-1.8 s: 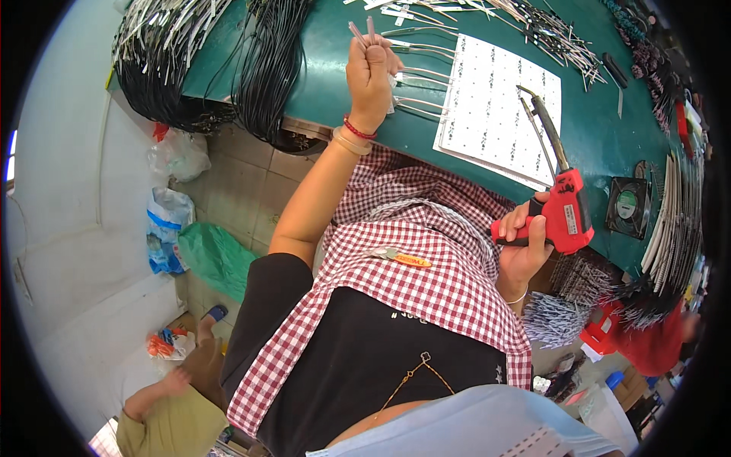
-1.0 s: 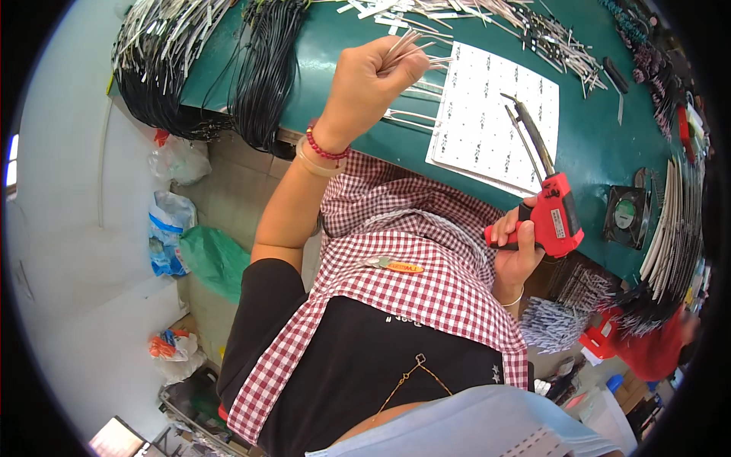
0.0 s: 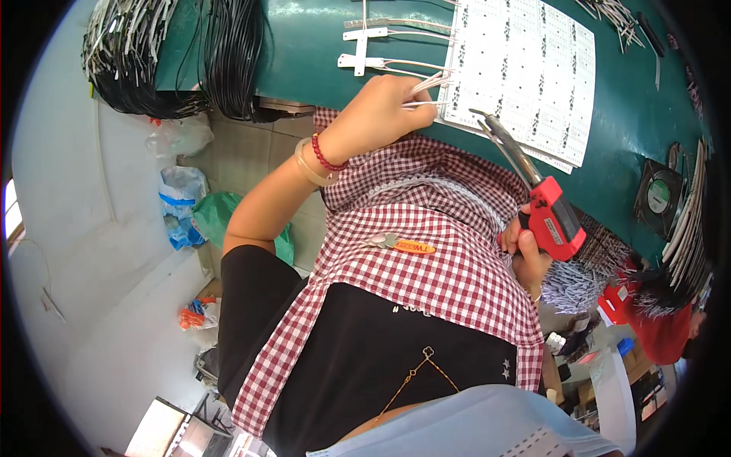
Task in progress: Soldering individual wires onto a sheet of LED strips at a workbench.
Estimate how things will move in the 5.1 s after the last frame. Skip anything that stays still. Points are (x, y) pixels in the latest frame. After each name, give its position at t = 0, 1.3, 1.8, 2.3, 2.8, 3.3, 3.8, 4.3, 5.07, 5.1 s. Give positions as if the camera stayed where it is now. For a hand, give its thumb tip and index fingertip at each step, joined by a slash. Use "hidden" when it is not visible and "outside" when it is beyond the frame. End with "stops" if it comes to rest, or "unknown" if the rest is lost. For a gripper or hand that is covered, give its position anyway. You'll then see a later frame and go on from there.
red soldering gun: (549, 213) (526, 215) (528, 216) (569, 222) (571, 226) (548, 227) (551, 229) (543, 230) (541, 214) (543, 214)
bunch of short white wires with tabs: (423, 89) (437, 90) (439, 92) (438, 93) (440, 44) (468, 104) (472, 104) (471, 105) (461, 103) (463, 99)
left hand: (430, 108)/(419, 110) (436, 105)/(420, 107) (438, 105)/(422, 107) (442, 106)/(426, 98) (435, 52)/(430, 50) (471, 115)/(450, 112) (473, 113)/(454, 111) (473, 114)/(453, 111) (463, 111)/(454, 108) (464, 108)/(455, 107)
right hand: (526, 230)/(522, 204) (495, 230)/(501, 213) (496, 232)/(500, 213) (540, 235)/(542, 205) (545, 237)/(547, 209) (522, 241)/(522, 217) (521, 242)/(522, 218) (513, 243)/(512, 227) (515, 234)/(525, 213) (516, 234)/(527, 212)

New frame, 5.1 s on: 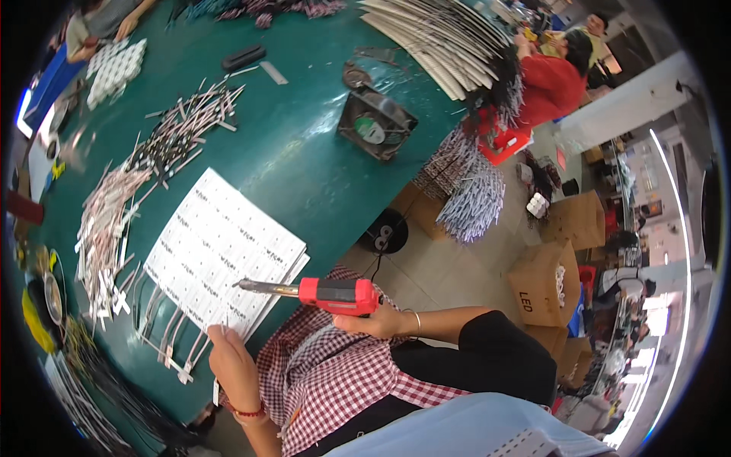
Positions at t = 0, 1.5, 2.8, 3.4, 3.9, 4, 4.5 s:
red soldering gun: (332, 295) (339, 269) (329, 269) (329, 267) (337, 260) (338, 260) (343, 271)
bunch of short white wires with tabs: (223, 328) (223, 301) (216, 289) (216, 288) (209, 294) (197, 300) (220, 296)
left hand: (229, 332)/(227, 335) (226, 302)/(223, 303) (219, 294)/(218, 296) (218, 291)/(215, 296) (216, 301)/(208, 295) (202, 303)/(198, 299) (223, 300)/(220, 305)
right hand: (337, 329)/(326, 308) (339, 302)/(326, 286) (329, 304)/(323, 295) (328, 301)/(319, 285) (335, 294)/(322, 277) (337, 294)/(323, 278) (341, 305)/(328, 288)

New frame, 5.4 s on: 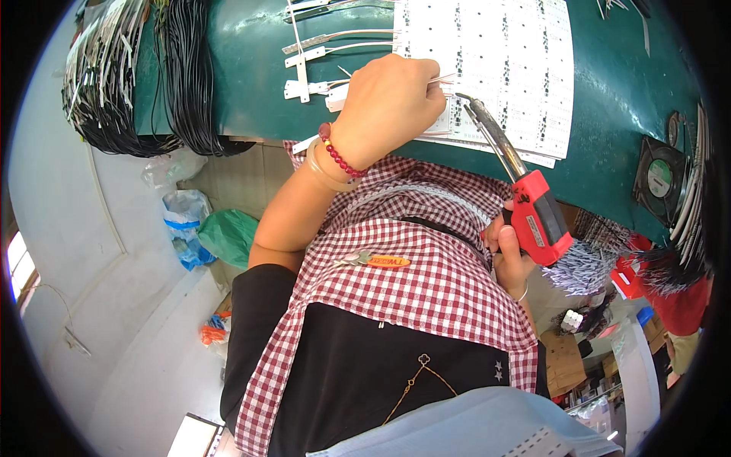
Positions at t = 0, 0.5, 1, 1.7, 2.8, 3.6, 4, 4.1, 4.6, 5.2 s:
red soldering gun: (538, 211) (542, 219) (550, 209) (548, 157) (543, 164) (591, 169) (605, 169) (608, 167) (612, 163) (619, 163)
bunch of short white wires with tabs: (436, 81) (441, 83) (429, 61) (436, 38) (443, 40) hidden hidden hidden hidden hidden
left hand: (433, 87)/(419, 87) (431, 90)/(421, 87) (429, 80)/(423, 82) (434, 41)/(418, 41) (431, 38)/(420, 41) (405, 52)/(398, 49) (388, 79)/(374, 63) (393, 87)/(378, 68) (283, 53)/(303, 48) (304, 9)/(289, 13)
right hand: (503, 226)/(506, 203) (508, 230)/(509, 204) (517, 223)/(519, 194) (514, 178)/(515, 153) (507, 183)/(508, 164) (556, 181)/(555, 154) (574, 179)/(571, 154) (577, 178)/(574, 153) (584, 172)/(582, 147) (589, 174)/(587, 146)

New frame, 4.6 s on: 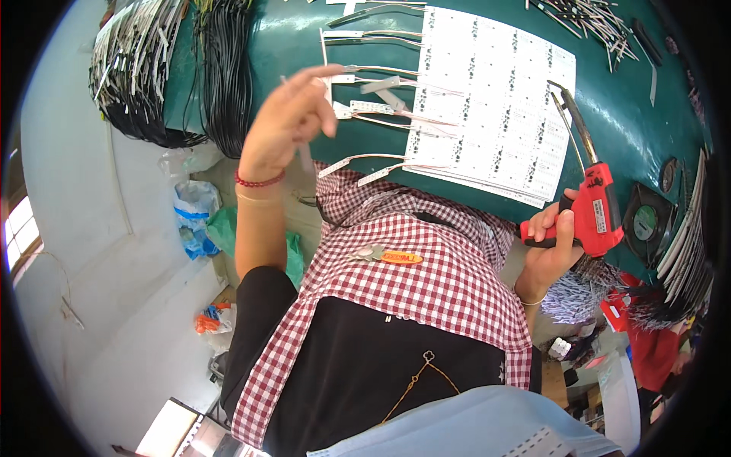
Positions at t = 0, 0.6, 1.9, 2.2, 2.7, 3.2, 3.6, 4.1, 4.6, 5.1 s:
red soldering gun: (595, 205) (600, 205) (535, 209) (535, 211) (536, 209) (565, 214) (583, 212) (558, 190) (551, 185) (559, 192)
short wire with white tab: (326, 63) (325, 81) (459, 92) (460, 92) (463, 92) (464, 88) (454, 60) (458, 81) stops
left hand: (321, 82)/(338, 78) (340, 37)/(326, 38) (451, 92)/(440, 90) (452, 93)/(442, 91) (453, 93)/(444, 91) (452, 91)/(443, 91) (459, 75)/(443, 58) (456, 78)/(445, 76) stops
right hand: (568, 211)/(570, 188) (572, 213)/(574, 188) (503, 223)/(508, 206) (505, 225)/(509, 207) (505, 222)/(510, 208) (535, 226)/(534, 203) (557, 225)/(552, 200) (525, 206)/(528, 182) (519, 204)/(521, 188) (525, 206)/(527, 192)

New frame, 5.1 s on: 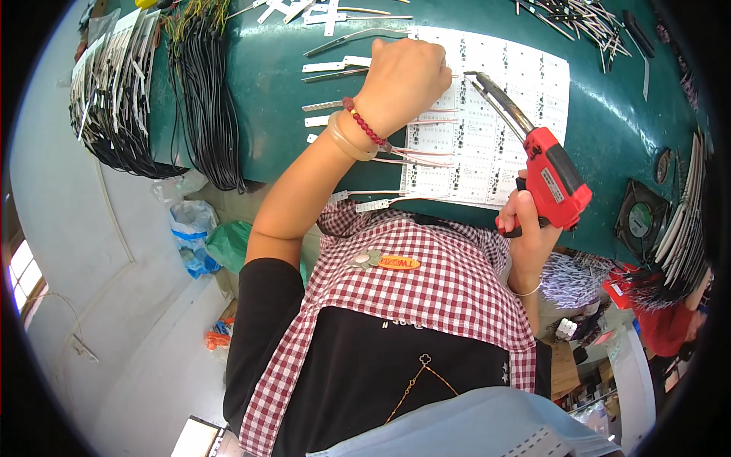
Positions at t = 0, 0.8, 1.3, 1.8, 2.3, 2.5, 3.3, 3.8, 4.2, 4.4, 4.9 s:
red soldering gun: (553, 173) (557, 172) (577, 180) (582, 178) (576, 169) (554, 157) (556, 117) (555, 119) (559, 117) (554, 117) (559, 122)
short wire with white tab: (372, 17) (372, 17) (384, 13) (397, 17) (433, 46) (437, 58) (441, 38) stops
left hand: (439, 69)/(428, 70) (439, 65)/(430, 68) (384, 9)/(377, 5) (400, 10)/(395, 7) (437, 48)/(428, 46) (437, 59)/(426, 58) (443, 33)/(428, 32) (445, 34)/(431, 33) unknown
right hand: (522, 190)/(522, 176) (529, 189)/(526, 170) (548, 196)/(544, 175) (556, 194)/(551, 172) (548, 187)/(545, 166) (527, 177)/(524, 159) (526, 141)/(526, 134) (524, 142)/(523, 145) (529, 141)/(528, 132) (524, 142)/(524, 143) (529, 145)/(529, 133)

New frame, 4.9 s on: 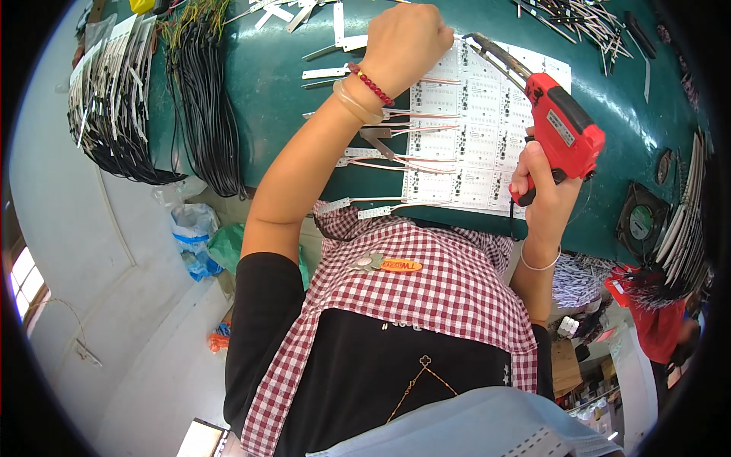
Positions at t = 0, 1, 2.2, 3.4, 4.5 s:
red soldering gun: (561, 121) (559, 124) (578, 158) (554, 161) (584, 179)
short wire with white tab: (444, 38) (446, 39) (398, 34) stops
left hand: (445, 32)/(431, 31) (446, 34)/(433, 32) (447, 58)/(442, 55) (448, 63)/(444, 62) (455, 74)/(452, 68)
right hand: (531, 144)/(531, 132) (529, 146)/(528, 135) (550, 176)/(546, 155) (525, 182)/(524, 166) (562, 191)/(555, 170)

